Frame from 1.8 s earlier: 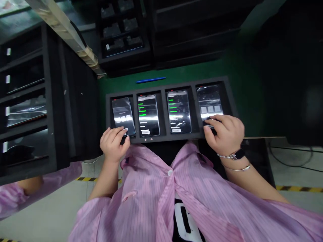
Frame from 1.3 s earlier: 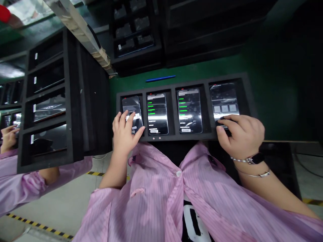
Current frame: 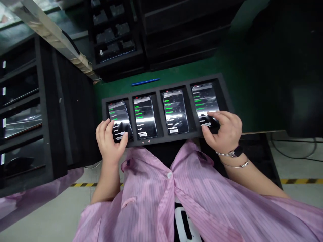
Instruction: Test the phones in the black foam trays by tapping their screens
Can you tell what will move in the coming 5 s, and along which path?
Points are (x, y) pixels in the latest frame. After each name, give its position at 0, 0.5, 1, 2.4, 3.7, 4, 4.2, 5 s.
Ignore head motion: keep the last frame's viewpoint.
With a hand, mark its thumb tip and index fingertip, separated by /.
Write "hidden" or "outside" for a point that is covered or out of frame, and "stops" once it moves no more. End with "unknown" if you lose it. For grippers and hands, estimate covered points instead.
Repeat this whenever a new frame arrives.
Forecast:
left hand: (125, 133)/(114, 121) (120, 137)/(107, 126) (121, 139)/(115, 131) (105, 122)/(100, 114) (128, 126)/(122, 119) (127, 128)/(121, 119) (133, 141)/(129, 130) (122, 147)/(108, 137)
right hand: (202, 126)/(209, 113) (181, 135)/(181, 122) (153, 146)/(151, 130) (212, 102)/(212, 99) (198, 112)/(200, 100) (201, 116)/(202, 107) (202, 119)/(203, 106) (197, 143)/(205, 123)

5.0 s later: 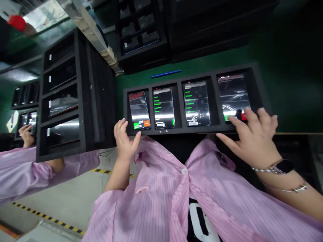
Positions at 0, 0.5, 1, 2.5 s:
left hand: (139, 132)/(127, 121) (148, 132)/(142, 123) (163, 128)/(158, 116) (139, 104)/(131, 102)
right hand: (218, 134)/(231, 113) (207, 135)/(216, 113) (189, 136)/(193, 119) (245, 95)/(254, 73)

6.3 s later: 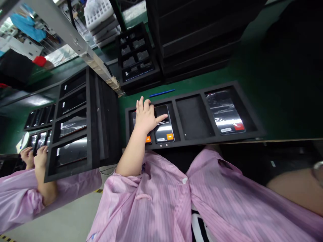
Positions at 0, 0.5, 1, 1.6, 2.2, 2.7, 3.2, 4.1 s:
blue-edged smartphone: (164, 124) (155, 123) (142, 122) (164, 123) stops

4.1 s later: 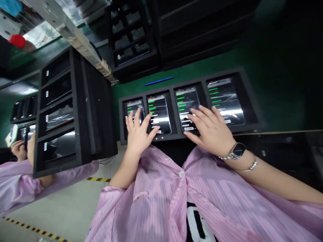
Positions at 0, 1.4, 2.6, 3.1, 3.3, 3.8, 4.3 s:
left hand: (158, 127)/(152, 115) (138, 88)/(135, 85) (149, 123)/(145, 113) (157, 132)/(152, 122) (160, 126)/(152, 112) (169, 82)/(165, 79) (153, 121)/(150, 108)
right hand: (185, 131)/(187, 115) (210, 71)/(214, 75) (226, 128)/(221, 123) (194, 131)/(191, 121) (192, 131)/(191, 119) (193, 130)/(193, 121) (194, 132)/(192, 123)

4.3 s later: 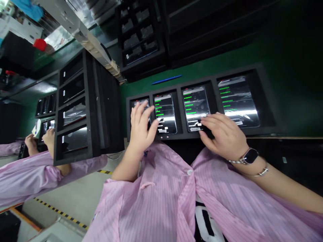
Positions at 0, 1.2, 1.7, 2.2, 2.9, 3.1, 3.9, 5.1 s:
left hand: (158, 120)/(155, 107) (142, 129)/(135, 119) (122, 136)/(109, 119) (142, 140)/(132, 125) (170, 144)/(162, 127) (170, 145)/(162, 127) (166, 136)/(158, 122) (167, 134)/(160, 123)
right hand: (200, 132)/(198, 123) (243, 121)/(253, 105) outside (248, 122)/(287, 94) (227, 134)/(228, 126) (231, 132)/(233, 124) (202, 136)/(201, 123) (241, 125)/(245, 113)

